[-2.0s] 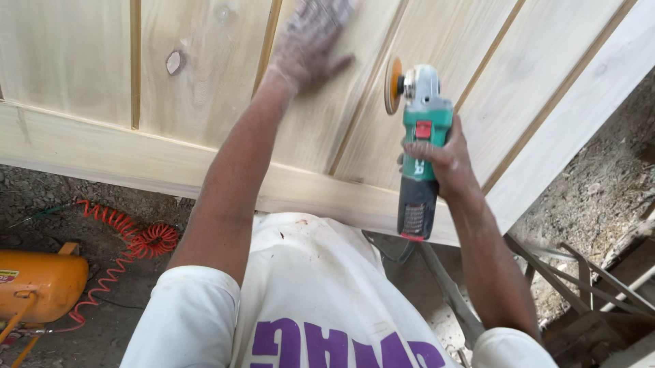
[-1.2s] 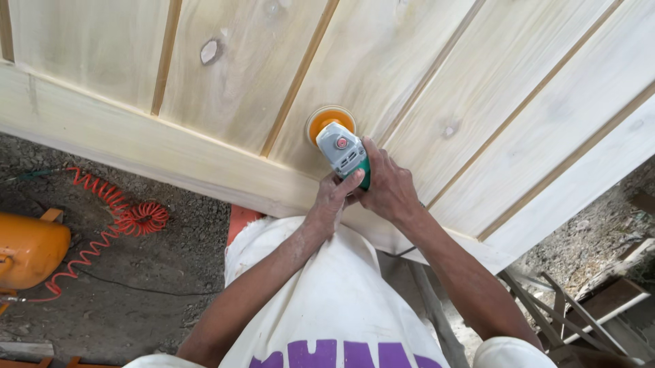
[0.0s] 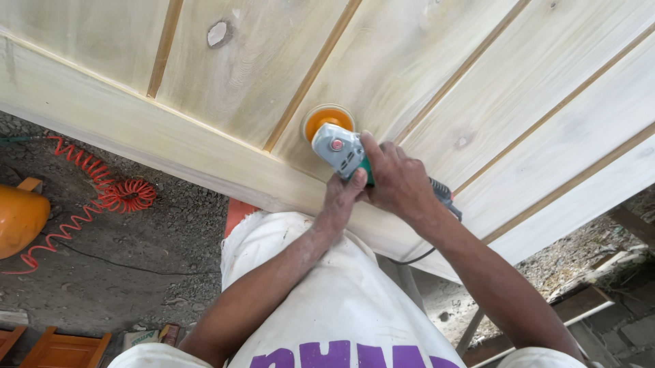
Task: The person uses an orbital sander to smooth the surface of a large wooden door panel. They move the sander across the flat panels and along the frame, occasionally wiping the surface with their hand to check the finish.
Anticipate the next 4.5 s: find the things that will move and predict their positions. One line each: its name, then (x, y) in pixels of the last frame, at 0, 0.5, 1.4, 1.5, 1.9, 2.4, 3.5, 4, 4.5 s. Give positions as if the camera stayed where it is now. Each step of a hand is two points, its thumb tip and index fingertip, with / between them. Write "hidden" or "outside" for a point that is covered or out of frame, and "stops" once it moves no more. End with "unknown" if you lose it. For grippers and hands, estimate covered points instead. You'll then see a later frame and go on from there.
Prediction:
green and grey corded sander with orange disc: (353, 165) (355, 130) (316, 174) (322, 177) (352, 194) (384, 201) (431, 131) (553, 7) outside
left hand: (363, 170)/(365, 159) (362, 142)/(365, 130) (320, 185)/(328, 174) (327, 189)/(333, 174) (358, 207)/(359, 190) (392, 213)/(388, 194) (448, 145)/(427, 127) (582, 14)/(551, 41) outside
right hand: (359, 190)/(370, 130) (353, 153)/(376, 102) (321, 198)/(333, 149) (327, 201)/(339, 152) (352, 212)/(372, 175) (374, 212)/(406, 183) (422, 151)/(460, 110) (519, 39)/outside outside

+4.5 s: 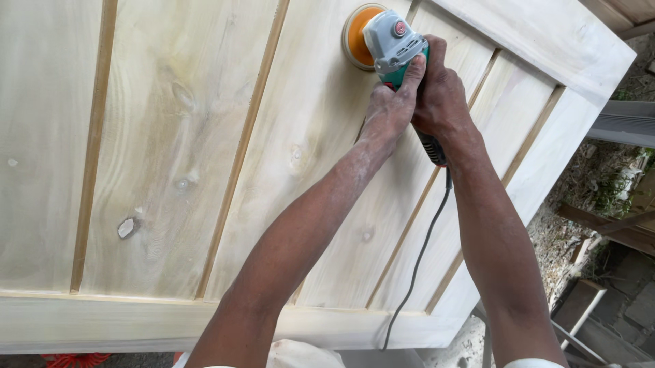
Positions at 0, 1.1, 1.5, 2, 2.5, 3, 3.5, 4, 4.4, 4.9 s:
green and grey corded sander with orange disc: (403, 60) (303, 278) (291, 282) (332, 163) (389, 64) (345, 49) (397, 54) (319, 3) (374, 32) (372, 112)
left hand: (420, 64)/(409, 90) (313, 290)/(318, 285) (298, 292)/(304, 286) (343, 176)/(348, 173) (403, 72)/(392, 93) (353, 58)/(344, 83) (411, 53)/(373, 79) (326, 8)/(319, 38) (387, 38)/(375, 68) (383, 124)/(365, 132)
right hand: (391, 88)/(422, 46) (316, 296)/(315, 251) (304, 300)/(297, 255) (336, 195)/(343, 139) (378, 94)/(409, 51) (331, 77)/(371, 41) (379, 70)/(419, 43) (306, 29)/outside (361, 58)/(402, 24) (358, 136)/(396, 106)

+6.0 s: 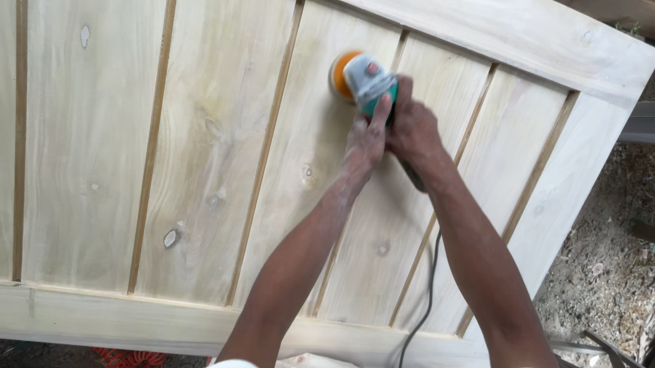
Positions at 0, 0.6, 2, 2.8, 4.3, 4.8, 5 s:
green and grey corded sander with orange disc: (377, 93) (366, 67) (310, 190) (295, 273) (340, 142) (283, 291) (280, 303)
left hand: (385, 98)/(371, 108) (374, 72)/(372, 82) (315, 202)/(321, 189) (305, 284)/(319, 286) (353, 157)/(348, 151) (290, 303)/(304, 297) (288, 316)/(301, 311)
right hand: (370, 124)/(397, 82) (360, 104)/(384, 56) (313, 217)/(323, 170) (305, 302)/(297, 248) (331, 161)/(355, 128) (292, 318)/(291, 268) (289, 325)/(286, 281)

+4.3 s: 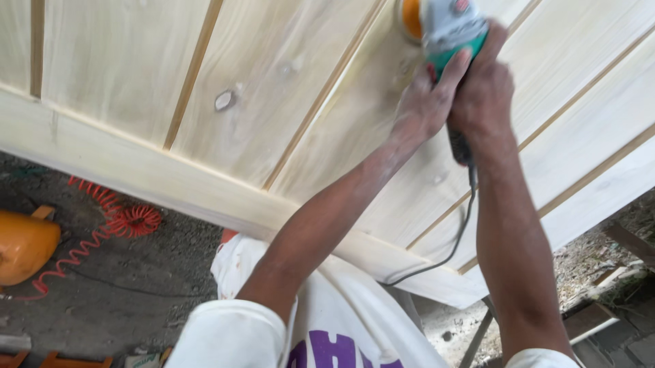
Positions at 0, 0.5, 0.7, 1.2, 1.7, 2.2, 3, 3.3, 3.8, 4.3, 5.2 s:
green and grey corded sander with orange disc: (453, 44) (323, 196) (314, 207) (352, 188) (450, 53) (492, 9) (337, 218) (344, 222) (405, 115) outside outside
left hand: (462, 68)/(446, 62) (329, 210)/(337, 208) (320, 221)/(327, 220) (358, 202)/(365, 201) (418, 144)/(409, 110) (351, 148)/(345, 100) (280, 183)/(276, 148) (295, 160)/(296, 118) (339, 177)/(338, 128) (401, 149)/(407, 102) (377, 192)/(381, 150)
right hand: (434, 66)/(488, 29) (327, 224)/(342, 176) (321, 230)/(331, 187) (358, 216)/(371, 170) (431, 89)/(478, 31) (470, 35)/outside (342, 235)/(359, 199) (349, 238)/(366, 202) (399, 148)/(433, 100) outside (472, 26)/outside

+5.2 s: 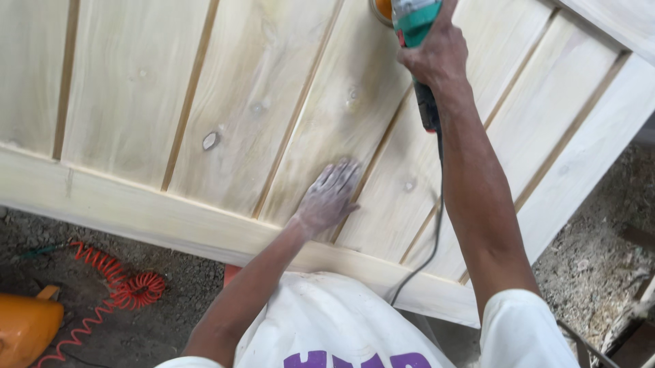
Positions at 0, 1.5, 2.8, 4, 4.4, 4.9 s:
green and grey corded sander with orange disc: (418, 22) (216, 199) (234, 160) outside outside outside
left hand: (358, 204)/(353, 164) (215, 214)/(235, 207) (239, 174)/(257, 172) outside outside outside
right hand: (405, 55)/(441, 8) (217, 224)/(220, 181) (236, 188)/(238, 134) outside outside outside

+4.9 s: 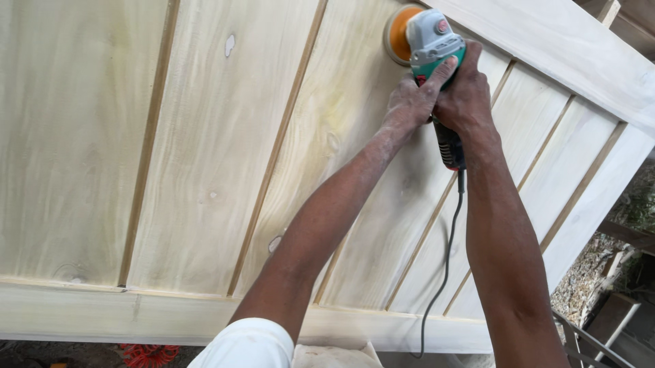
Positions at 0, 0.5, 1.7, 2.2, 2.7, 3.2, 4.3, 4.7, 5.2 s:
green and grey corded sander with orange disc: (437, 59) (363, 25) (425, 83) (413, 72) (395, 91) (424, 55) (359, 247) (338, 291) (328, 305)
left hand: (449, 65)/(430, 86) (368, 30)/(360, 56) (435, 89)/(415, 99) (422, 79)/(410, 81) (409, 94)/(397, 93) (434, 62)/(416, 87) (365, 265)/(364, 256) (343, 307)/(344, 289) (331, 323)/(336, 307)
right hand: (419, 83)/(457, 51) (346, 45)/(388, 18) (408, 109)/(446, 71) (398, 106)/(433, 61) (385, 119)/(421, 75) (410, 79)/(445, 46) (352, 273)/(373, 237) (333, 316)/(351, 279) (324, 329)/(341, 292)

